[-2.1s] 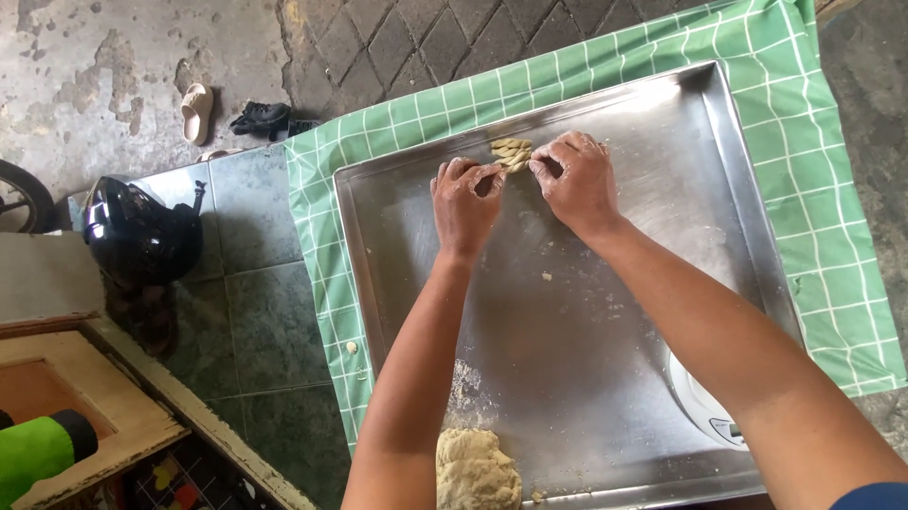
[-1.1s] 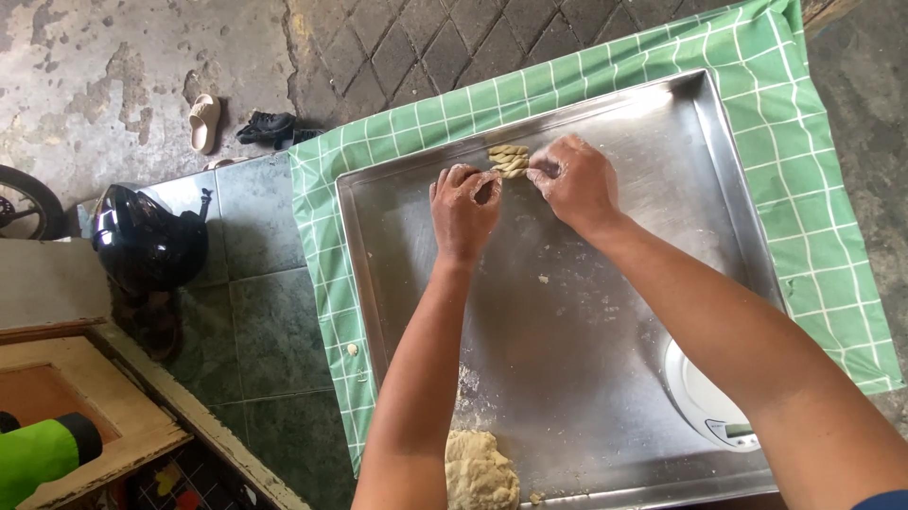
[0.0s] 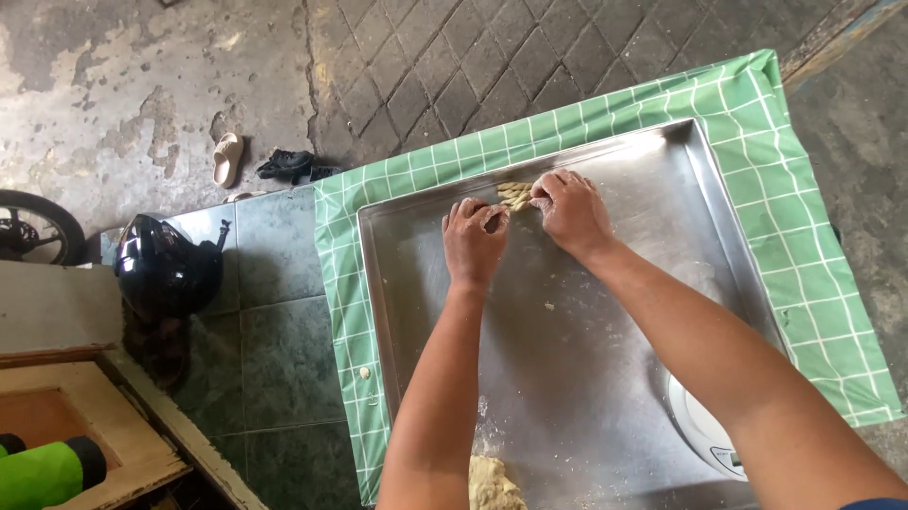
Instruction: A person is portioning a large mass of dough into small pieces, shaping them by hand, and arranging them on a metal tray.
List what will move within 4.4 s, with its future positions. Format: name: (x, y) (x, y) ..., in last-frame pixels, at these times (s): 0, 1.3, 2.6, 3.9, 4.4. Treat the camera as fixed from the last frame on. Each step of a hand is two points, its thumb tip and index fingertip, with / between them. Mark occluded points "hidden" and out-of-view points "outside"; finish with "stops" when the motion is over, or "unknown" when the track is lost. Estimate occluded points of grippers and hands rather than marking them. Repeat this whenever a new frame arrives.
large mass of dough: (491, 486) (491, 486) (491, 486) (491, 486) (465, 488)
left hand: (503, 213)/(501, 211) (503, 214)/(500, 211) (502, 216)/(501, 213) (481, 297)/(469, 268) outside/(489, 449)
right hand: (532, 199)/(541, 195) (537, 203)/(540, 202) (541, 200)/(541, 201) (583, 220)/(576, 197) (519, 498)/(511, 449)

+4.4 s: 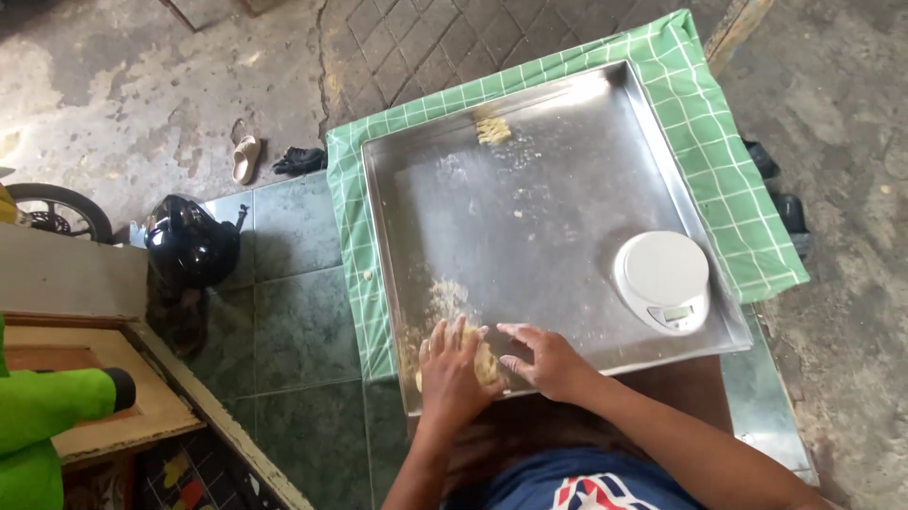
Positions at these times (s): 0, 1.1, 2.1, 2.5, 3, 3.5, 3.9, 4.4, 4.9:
large mass of dough: (463, 364) (444, 368) (506, 381) (502, 384) (493, 378) (497, 383) (515, 350) (494, 354) (479, 362)
left hand: (504, 378)/(482, 328) (422, 342)/(423, 344) (533, 375)/(510, 341) (495, 364)/(497, 359) (455, 351)/(472, 358) (484, 348)/(501, 348) (545, 375)/(481, 301) (519, 362)/(491, 335) (477, 351)/(483, 364)
right hand: (505, 355)/(499, 323) (498, 360)/(491, 335) (514, 400)/(521, 373) (504, 425)/(517, 380) (482, 440)/(503, 368) (498, 409)/(499, 376) (509, 330)/(511, 326) (513, 342)/(507, 310) (475, 389)/(482, 368)

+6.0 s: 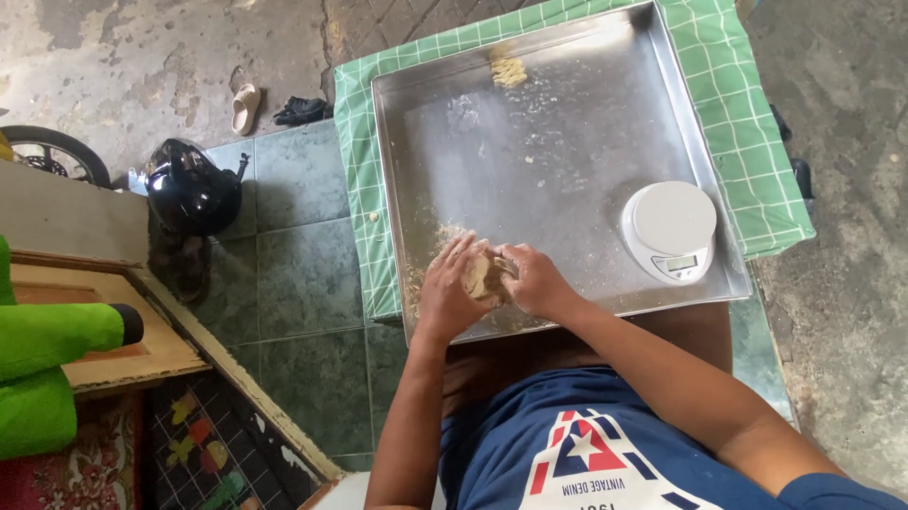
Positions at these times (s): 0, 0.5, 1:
left hand: (496, 304)/(483, 244) (490, 280)/(480, 256) (491, 279)/(482, 258)
right hand: (499, 277)/(497, 261) (478, 285)/(488, 276) (494, 282)/(494, 278)

